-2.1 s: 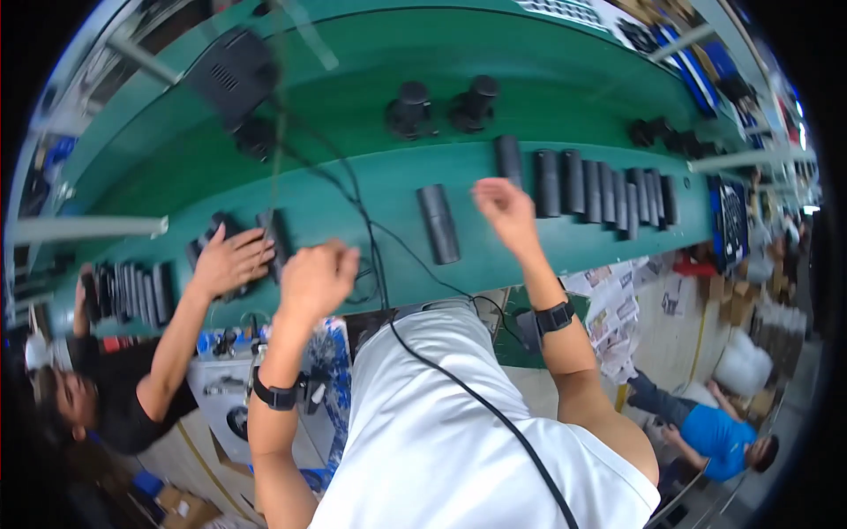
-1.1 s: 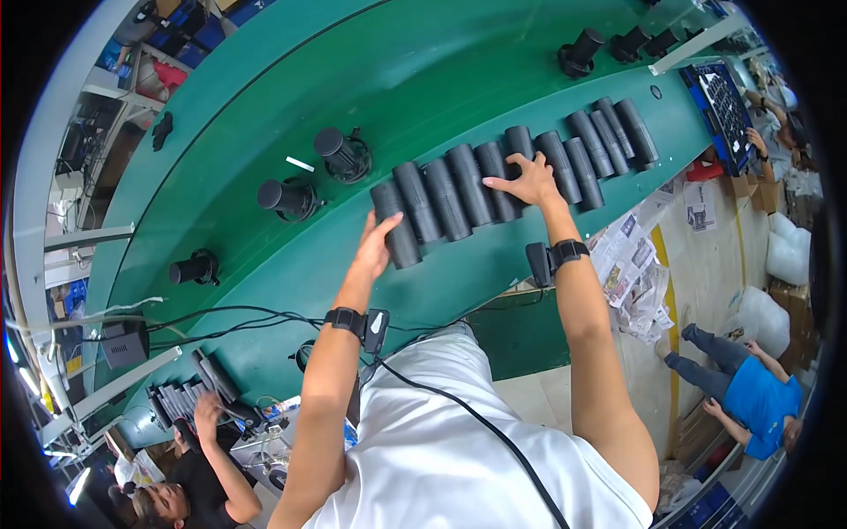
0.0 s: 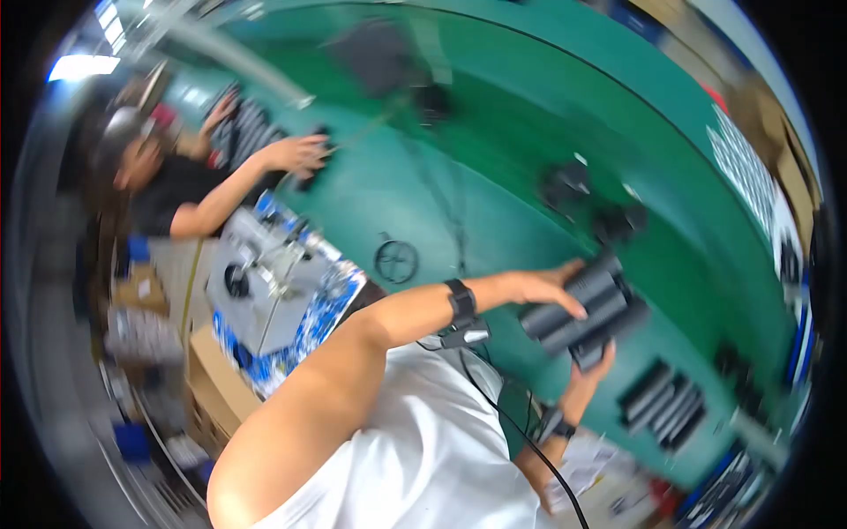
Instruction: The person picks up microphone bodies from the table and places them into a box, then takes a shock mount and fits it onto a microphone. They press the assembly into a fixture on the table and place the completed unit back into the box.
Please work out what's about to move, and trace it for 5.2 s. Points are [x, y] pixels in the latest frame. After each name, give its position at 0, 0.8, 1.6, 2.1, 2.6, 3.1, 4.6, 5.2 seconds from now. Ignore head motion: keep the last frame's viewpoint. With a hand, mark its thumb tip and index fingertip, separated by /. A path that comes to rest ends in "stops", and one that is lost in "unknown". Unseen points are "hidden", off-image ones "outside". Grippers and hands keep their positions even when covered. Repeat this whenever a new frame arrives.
bunch of black microphone tubes: [588, 311] [371, 247] [382, 193] [366, 179] [355, 171] [353, 160] [373, 189] [373, 189]
bunch of black microphone tubes: [664, 405] [664, 405] [664, 405] [664, 405] [664, 405] [664, 405] [605, 352] [567, 313]
left hand: [583, 318]/[590, 271] [285, 278]/[321, 207] [358, 180]/[377, 187] [353, 177]/[351, 159] [354, 165]/[329, 132] [365, 167]/[355, 155] [576, 348]/[576, 332] [568, 290]/[547, 255]
right hand: [577, 357]/[609, 341] [429, 271]/[427, 236] [404, 194]/[399, 190] [371, 178]/[395, 170] [377, 161]/[380, 169] [356, 201]/[365, 193] [651, 360]/[654, 350] [603, 347]/[610, 337]

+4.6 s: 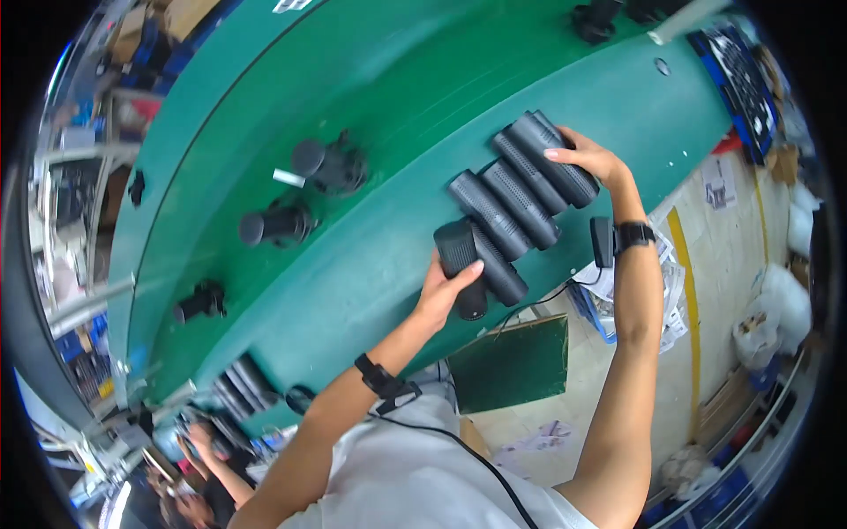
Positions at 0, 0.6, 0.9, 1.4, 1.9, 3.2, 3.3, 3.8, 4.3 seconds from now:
bunch of black microphone tubes: [513, 212] [406, 279] [293, 343] [250, 388] [234, 405] [247, 375] stops
left hand: [478, 265]/[466, 246] [389, 260]/[359, 251] [308, 306]/[273, 313] [258, 332]/[240, 347] [241, 343]/[217, 351] [338, 444]/[326, 438] [346, 450]/[335, 443] [395, 471]/[385, 465] [414, 482]/[406, 477]
right hand: [548, 154]/[548, 133] [493, 226]/[496, 199] [347, 303]/[358, 263] [289, 331]/[299, 306] [263, 341]/[275, 321] [251, 338]/[265, 316] [258, 330]/[270, 313] [325, 299]/[337, 285] [272, 314]/[285, 301]

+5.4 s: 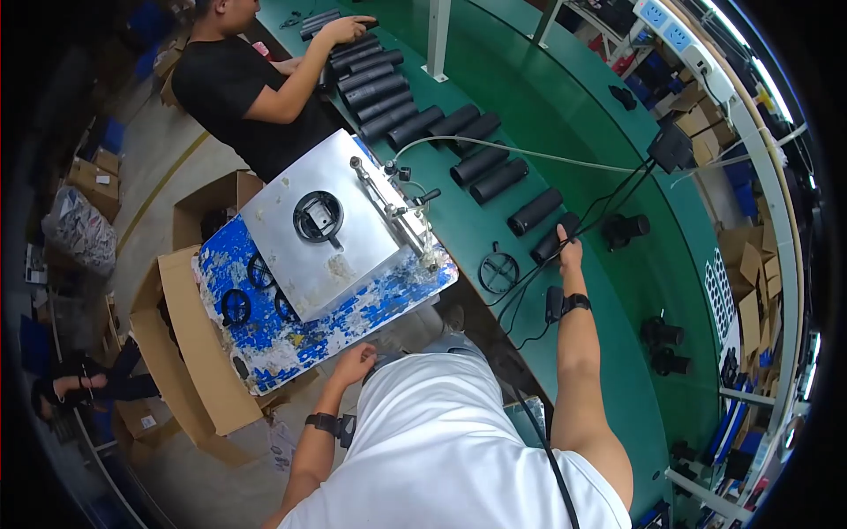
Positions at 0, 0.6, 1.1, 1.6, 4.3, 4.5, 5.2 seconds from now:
bunch of black microphone tubes: [520, 201] [493, 181] stops
left hand: [375, 359]/[374, 351] [381, 379]/[379, 376] [330, 375]/[331, 374] [293, 327]/[289, 324] unknown
right hand: [558, 226]/[570, 236] [523, 197]/[527, 198] [559, 247]/[553, 249] [483, 375]/[480, 375] [373, 322]/[370, 309] [372, 328]/[369, 316] [380, 333]/[377, 321]

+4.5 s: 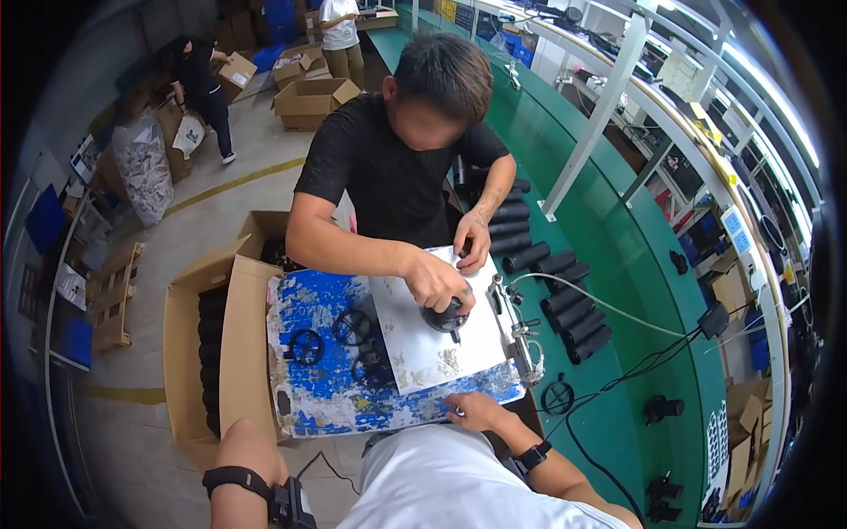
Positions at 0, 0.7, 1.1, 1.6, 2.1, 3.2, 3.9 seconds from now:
black shock mount ring: [372, 369] [372, 369] [372, 369] [369, 372] [370, 418] [442, 365] [449, 308]
right hand: [450, 415]/[447, 404] [455, 421]/[452, 410] [455, 429]/[454, 420] [452, 435]/[452, 425] [417, 413]/[424, 385] [455, 361]/[462, 353] [459, 303]/[462, 279]

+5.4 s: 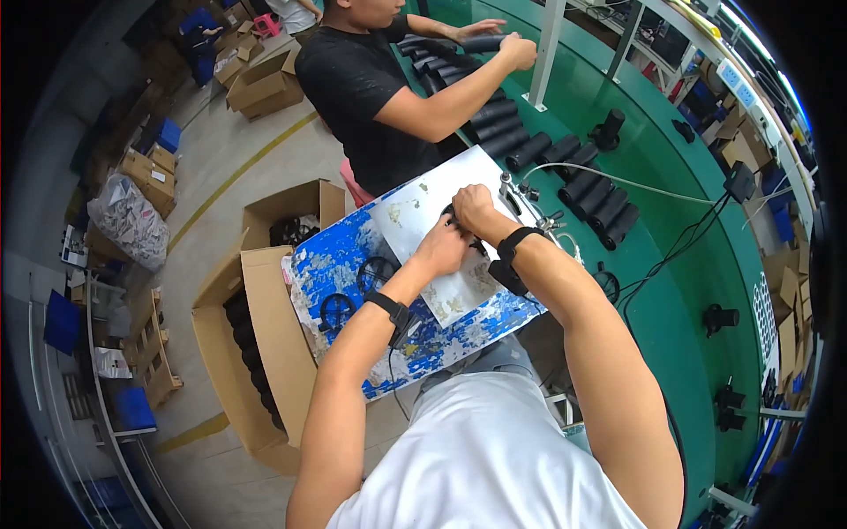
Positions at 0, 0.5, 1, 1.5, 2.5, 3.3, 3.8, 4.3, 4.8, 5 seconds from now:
black shock mount ring: [337, 312] [337, 312] [337, 312] [337, 312] [337, 312] [337, 312] [337, 312] [345, 306] [372, 324] [372, 302]
left hand: [471, 251]/[467, 241] [440, 281]/[439, 260] [391, 338]/[395, 346] [391, 329]/[400, 342] [395, 328]/[404, 339] [397, 327]/[407, 337] [314, 315]/[320, 289] [387, 301]/[366, 282] [396, 313]/[387, 299] [397, 303]/[379, 296]
right hand: [462, 212]/[464, 210] [476, 238]/[485, 225] [499, 272]/[493, 272] [522, 307]/[518, 314] [515, 304]/[507, 302] [518, 302]/[509, 301] [519, 297]/[511, 297] [518, 291]/[511, 289] [503, 312]/[494, 307] [444, 317]/[428, 306]

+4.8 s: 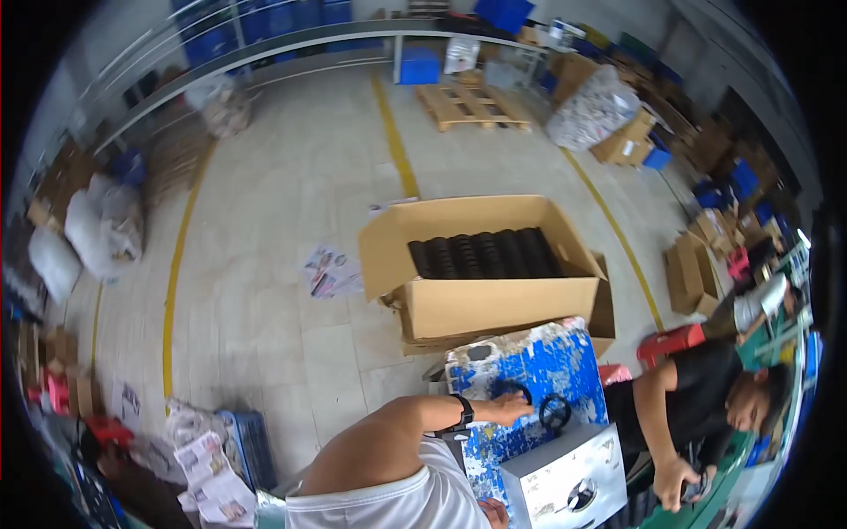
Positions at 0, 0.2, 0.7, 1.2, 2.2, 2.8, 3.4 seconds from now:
black shock mount ring: [511, 395] [551, 419] [561, 457] [571, 501] [579, 485] [579, 492] [579, 492]
left hand: [513, 419]/[528, 414] [540, 438]/[550, 423] [571, 431]/[578, 410] [583, 487]/[584, 481] [573, 473]/[595, 468] [558, 501]/[597, 478] [555, 494]/[597, 478]
right hand: [489, 509]/[490, 500] [518, 475]/[528, 462] [570, 453]/[578, 442] [565, 502]/[575, 501] [574, 487]/[594, 485] outside outside

